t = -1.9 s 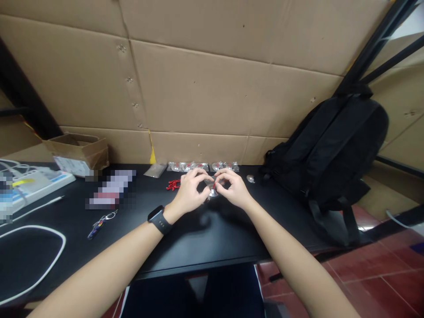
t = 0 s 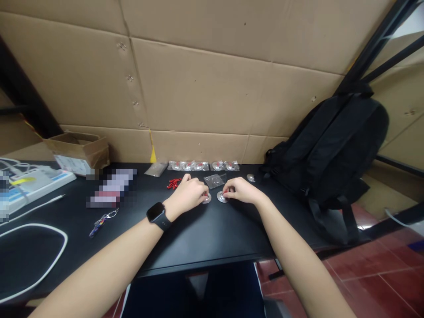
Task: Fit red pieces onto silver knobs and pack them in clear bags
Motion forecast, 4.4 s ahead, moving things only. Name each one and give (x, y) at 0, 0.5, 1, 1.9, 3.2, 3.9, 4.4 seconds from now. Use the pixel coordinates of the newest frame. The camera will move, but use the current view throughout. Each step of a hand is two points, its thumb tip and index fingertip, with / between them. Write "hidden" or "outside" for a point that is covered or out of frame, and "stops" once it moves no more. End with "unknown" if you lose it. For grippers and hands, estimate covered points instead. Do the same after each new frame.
silver knob with red piece: (207, 198) (202, 198) (207, 185) (208, 176) (211, 179) (233, 165) (232, 182)
silver knob with red piece: (222, 197) (224, 195) (221, 173) (215, 176) (213, 179) (235, 165) (233, 180)
left hand: (208, 195)/(206, 198) (200, 191)/(200, 196) (202, 182)/(207, 183) (210, 174)/(214, 175) (211, 178)/(211, 181) (216, 197)/(219, 182) (220, 201)/(225, 192)
right hand: (226, 195)/(224, 196) (226, 192)/(227, 194) (226, 176)/(224, 179) (220, 176)/(220, 179) (211, 189)/(211, 171) (234, 171)/(238, 161) (233, 189)/(232, 175)

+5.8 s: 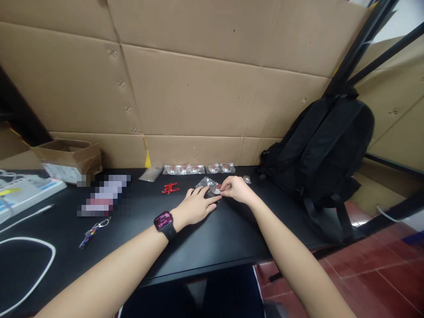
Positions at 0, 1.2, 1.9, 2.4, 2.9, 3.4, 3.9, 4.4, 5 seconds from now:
small clear plastic bag: (209, 185) (211, 188) (211, 190) (211, 183) (208, 191) (206, 194) (204, 187) (206, 186) (211, 169)
left hand: (216, 205)/(221, 197) (213, 209)/(220, 201) (203, 195)/(209, 185) (204, 184)/(203, 186) (201, 188)/(202, 184) (195, 194)/(201, 194) (201, 189)/(198, 192) (202, 185)/(197, 193) (198, 194)/(199, 196)
right hand: (222, 194)/(222, 192) (217, 188)/(218, 184) (221, 191)/(217, 183) (217, 185)/(217, 187) (217, 190)/(218, 195) (222, 194)/(204, 191) (212, 187)/(208, 187) (208, 189)/(209, 187) (213, 171)/(217, 173)

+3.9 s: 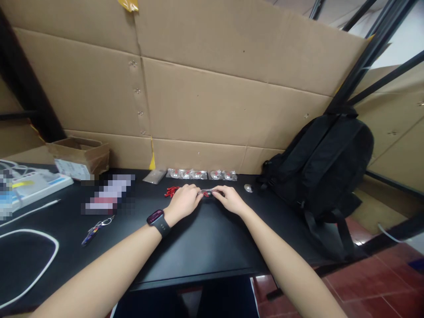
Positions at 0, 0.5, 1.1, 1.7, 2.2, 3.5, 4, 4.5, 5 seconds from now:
small clear plastic bag: (207, 193) (208, 192) (213, 176) (208, 173) (211, 175) (216, 175) stops
round silver knob: hidden hidden hidden hidden hidden (248, 188) (240, 178) (211, 188) (210, 190)
small red plastic piece: hidden hidden hidden hidden hidden (173, 189) (186, 182) (208, 190) (209, 191)
left hand: (203, 195)/(199, 198) (204, 191)/(198, 198) (199, 200)/(200, 202) (200, 204)/(202, 203) (187, 186)/(191, 186) (171, 190)/(170, 190) (185, 184)/(187, 183) (207, 190)/(207, 191) (208, 192)/(208, 194)
right hand: (213, 193)/(209, 194) (210, 195)/(210, 194) (215, 178)/(218, 180) (210, 176)/(213, 174) (220, 177)/(222, 176) (250, 193)/(247, 185) (238, 181)/(239, 175) (215, 196)/(213, 181) (212, 198)/(210, 184)

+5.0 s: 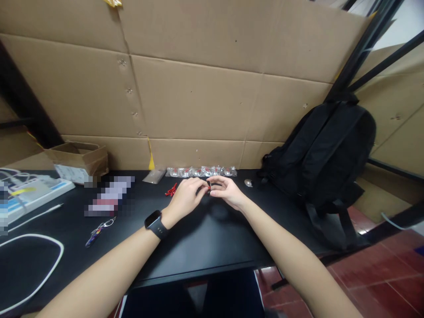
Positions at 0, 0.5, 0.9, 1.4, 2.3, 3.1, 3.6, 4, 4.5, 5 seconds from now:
left hand: (207, 189)/(208, 190) (204, 189)/(204, 192) (204, 189)/(204, 192) (205, 189)/(206, 191) (203, 186)/(205, 190) (204, 185)/(205, 188) (205, 186)/(207, 187) (207, 187)/(206, 183) (206, 187)/(207, 186) (204, 186)/(200, 178)

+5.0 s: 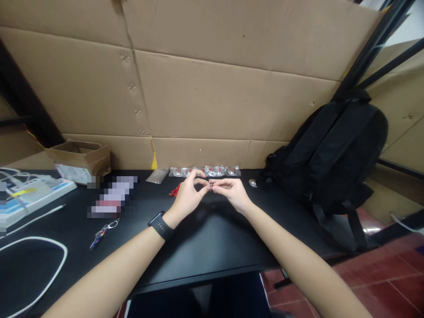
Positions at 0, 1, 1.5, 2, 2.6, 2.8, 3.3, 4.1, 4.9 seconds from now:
round silver knob: (211, 185) (216, 198) (217, 194) (223, 191) (213, 198) (213, 194) stops
small red plastic piece: (211, 187) (217, 196) (217, 191) (222, 186) (215, 193) stops
round silver knob: hidden hidden hidden hidden hidden hidden (256, 180) (250, 180) (248, 173)
left hand: (210, 186)/(205, 178) (214, 195)/(214, 199) (216, 195)/(215, 197) (222, 189)/(226, 189) (212, 190)/(213, 185) (182, 179)/(182, 176) (179, 180)/(176, 182) (203, 183)/(203, 184) (205, 188)/(205, 189)
right hand: (214, 190)/(213, 186) (218, 195)/(219, 196) (218, 190)/(218, 192) (225, 179)/(223, 181) (218, 189)/(217, 191) (218, 188)/(218, 190) (253, 182)/(253, 174) (257, 180)/(254, 175) (244, 176)/(246, 175)

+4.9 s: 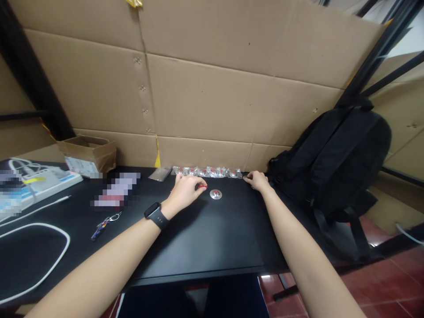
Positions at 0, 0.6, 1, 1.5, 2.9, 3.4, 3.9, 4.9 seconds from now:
round silver knob: (249, 177) (234, 173) (211, 183) (213, 185) (209, 181) (209, 182) (209, 181) (214, 180)
small red plastic piece: (205, 186) (206, 184) (206, 182) (209, 183) (212, 183) stops
left hand: (206, 187)/(206, 189) (207, 183)/(208, 185) (216, 183)/(215, 181) (217, 187)/(217, 184) (213, 184)/(214, 184) (213, 186)/(211, 182) (214, 187)/(209, 181) (213, 183)/(218, 184)
right hand: (246, 179)/(247, 178) (233, 174)/(232, 164) (212, 190)/(212, 176) (213, 192)/(215, 180) (213, 186)/(212, 180) (213, 185)/(212, 180) (214, 185)/(213, 180) (217, 182)/(213, 182)

